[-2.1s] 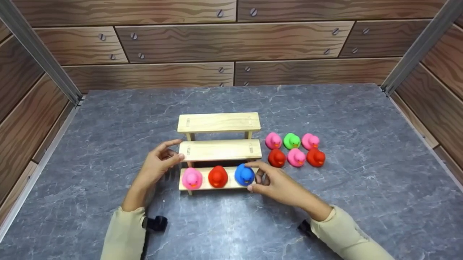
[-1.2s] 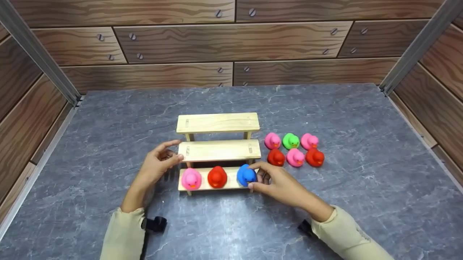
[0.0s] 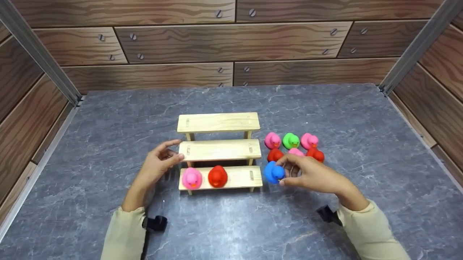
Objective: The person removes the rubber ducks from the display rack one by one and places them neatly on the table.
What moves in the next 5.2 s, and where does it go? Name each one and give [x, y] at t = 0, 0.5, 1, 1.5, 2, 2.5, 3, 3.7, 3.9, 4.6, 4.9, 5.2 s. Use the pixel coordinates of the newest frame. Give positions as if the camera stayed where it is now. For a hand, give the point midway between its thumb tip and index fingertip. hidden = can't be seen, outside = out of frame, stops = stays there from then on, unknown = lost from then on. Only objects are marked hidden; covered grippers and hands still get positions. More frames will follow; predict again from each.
right hand: [283, 178] [288, 177] [291, 177] [291, 180] [291, 180] [292, 176] [277, 174] [254, 177] [251, 178] [238, 179] [233, 179] [230, 177]

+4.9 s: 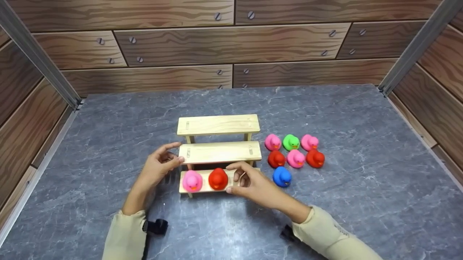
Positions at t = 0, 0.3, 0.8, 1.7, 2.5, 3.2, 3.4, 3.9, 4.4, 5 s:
red rubber duck: [218, 179] [218, 179] [218, 179] [218, 180] [251, 172] [284, 169] [289, 168] [300, 168] [301, 172] [302, 176]
right hand: [233, 181] [230, 180] [226, 182] [225, 185] [258, 179] [291, 175] [296, 173] [306, 174] [308, 178] [309, 181]

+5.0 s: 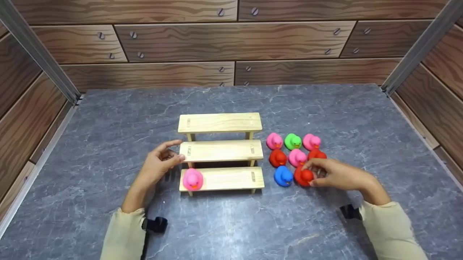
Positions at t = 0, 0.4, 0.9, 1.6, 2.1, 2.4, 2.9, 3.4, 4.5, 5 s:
right hand: [310, 181] [311, 181] [311, 181] [310, 178] [301, 176] [291, 176] [278, 175] [262, 179] [207, 184] [201, 185]

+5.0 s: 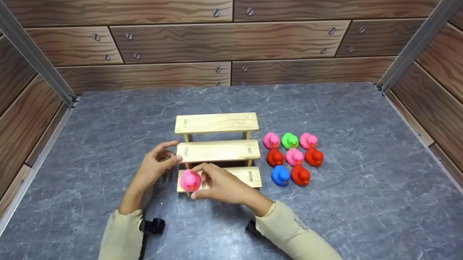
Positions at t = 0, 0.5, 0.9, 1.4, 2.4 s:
pink rubber duck: [190, 181] [191, 181] [191, 181] [207, 180] [263, 177]
right hand: [199, 186] [199, 186] [200, 186] [215, 185] [271, 182]

